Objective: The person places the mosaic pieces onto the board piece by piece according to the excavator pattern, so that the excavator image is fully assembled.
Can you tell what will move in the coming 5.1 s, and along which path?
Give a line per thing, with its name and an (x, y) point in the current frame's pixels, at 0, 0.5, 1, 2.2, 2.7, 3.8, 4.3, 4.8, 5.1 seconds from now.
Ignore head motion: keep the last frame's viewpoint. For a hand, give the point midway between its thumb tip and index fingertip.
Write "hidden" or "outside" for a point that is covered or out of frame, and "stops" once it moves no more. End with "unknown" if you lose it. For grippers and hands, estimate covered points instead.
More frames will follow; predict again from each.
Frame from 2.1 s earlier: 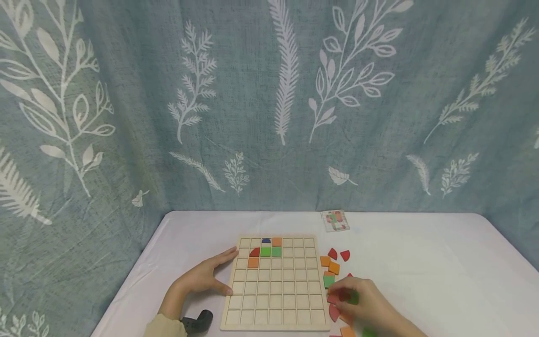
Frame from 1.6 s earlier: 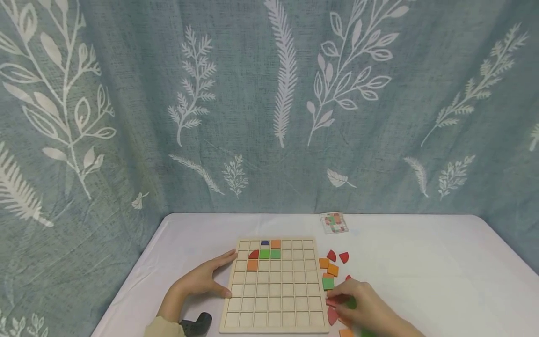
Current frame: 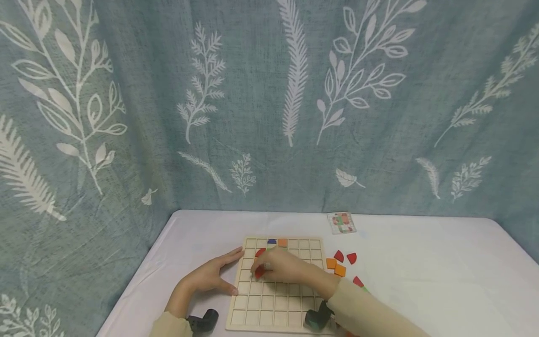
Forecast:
teal-green square tile: (335, 284) (335, 284) (335, 284) (335, 284) (335, 284) (342, 282) (320, 277) (288, 268) (275, 273)
right hand: (248, 271) (245, 272) (245, 273) (310, 273) (342, 289) (326, 278) (307, 271) (276, 264) (263, 269)

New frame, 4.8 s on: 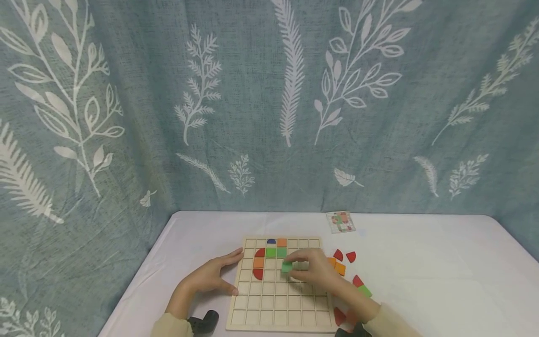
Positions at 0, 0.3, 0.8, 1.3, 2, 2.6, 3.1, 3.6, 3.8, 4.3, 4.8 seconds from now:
teal-green square tile: (287, 268) (274, 273) (268, 276) stops
green square tile: (362, 307) (362, 307) (362, 307) (362, 307) (362, 307) (362, 307) (363, 304) (368, 300) (363, 293) (308, 281) (283, 275)
right hand: (275, 264) (262, 269) (255, 274) (262, 267) (325, 270) (346, 300) (348, 299) (349, 297) (342, 291) (295, 278) (269, 274)

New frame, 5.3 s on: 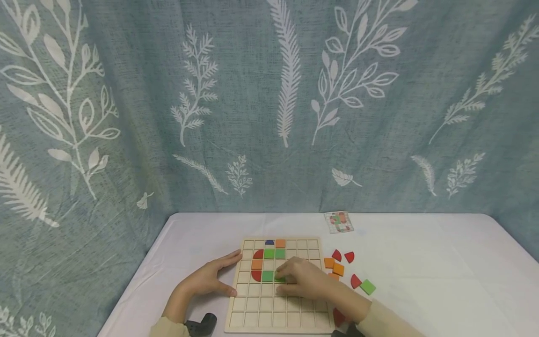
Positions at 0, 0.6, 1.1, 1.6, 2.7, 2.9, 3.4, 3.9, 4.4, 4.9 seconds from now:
green square tile: (367, 286) (367, 286) (367, 286) (367, 286) (342, 275) (320, 270) (284, 263) stops
right hand: (265, 279) (289, 269) (338, 274) (349, 277) (325, 270) (306, 265) (271, 260) (268, 263) (273, 265) (324, 263)

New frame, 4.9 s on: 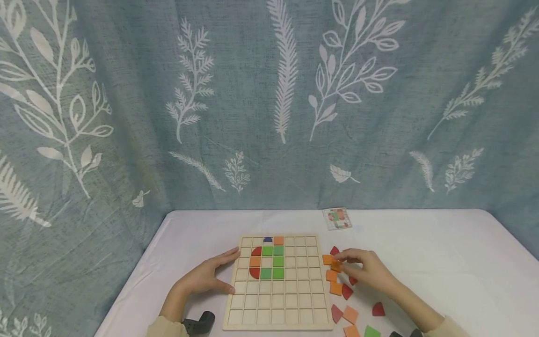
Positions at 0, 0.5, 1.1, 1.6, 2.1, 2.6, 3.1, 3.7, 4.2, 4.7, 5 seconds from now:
red quarter-circle tile: (353, 280) (354, 279) (357, 275) (342, 270) (294, 260) (267, 263) stops
right hand: (322, 260) (338, 274) (342, 272) (328, 266) (283, 257) (256, 260) (254, 260) (253, 261) stops

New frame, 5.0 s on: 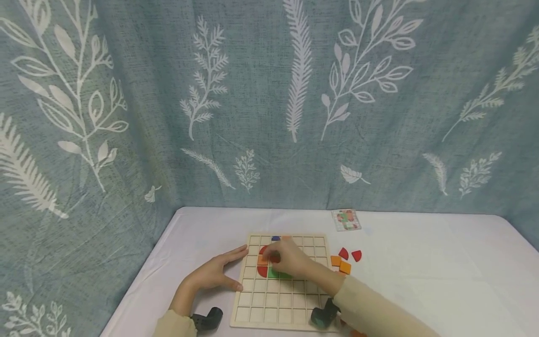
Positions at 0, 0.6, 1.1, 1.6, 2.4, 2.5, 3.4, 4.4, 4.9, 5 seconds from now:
red quarter-circle tile: (357, 256) (357, 256) (357, 256) (357, 256) (357, 256) (358, 256) (359, 254) (310, 241) stops
right hand: (258, 259) (260, 258) (271, 253) (322, 246) (340, 251) (341, 251) (340, 250) (296, 241) stops

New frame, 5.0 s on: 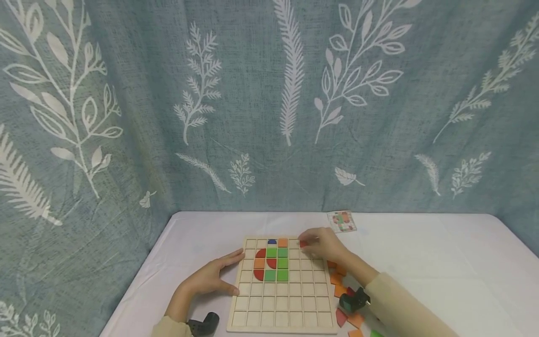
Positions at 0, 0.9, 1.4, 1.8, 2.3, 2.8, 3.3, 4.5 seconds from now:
red quarter-circle tile: (339, 254) (339, 254) (340, 252) (345, 247) (351, 250) (347, 259) (347, 258) (292, 244)
right hand: (289, 241) (321, 248) (321, 249) (323, 246) (329, 248) (332, 253) (332, 255) (279, 243)

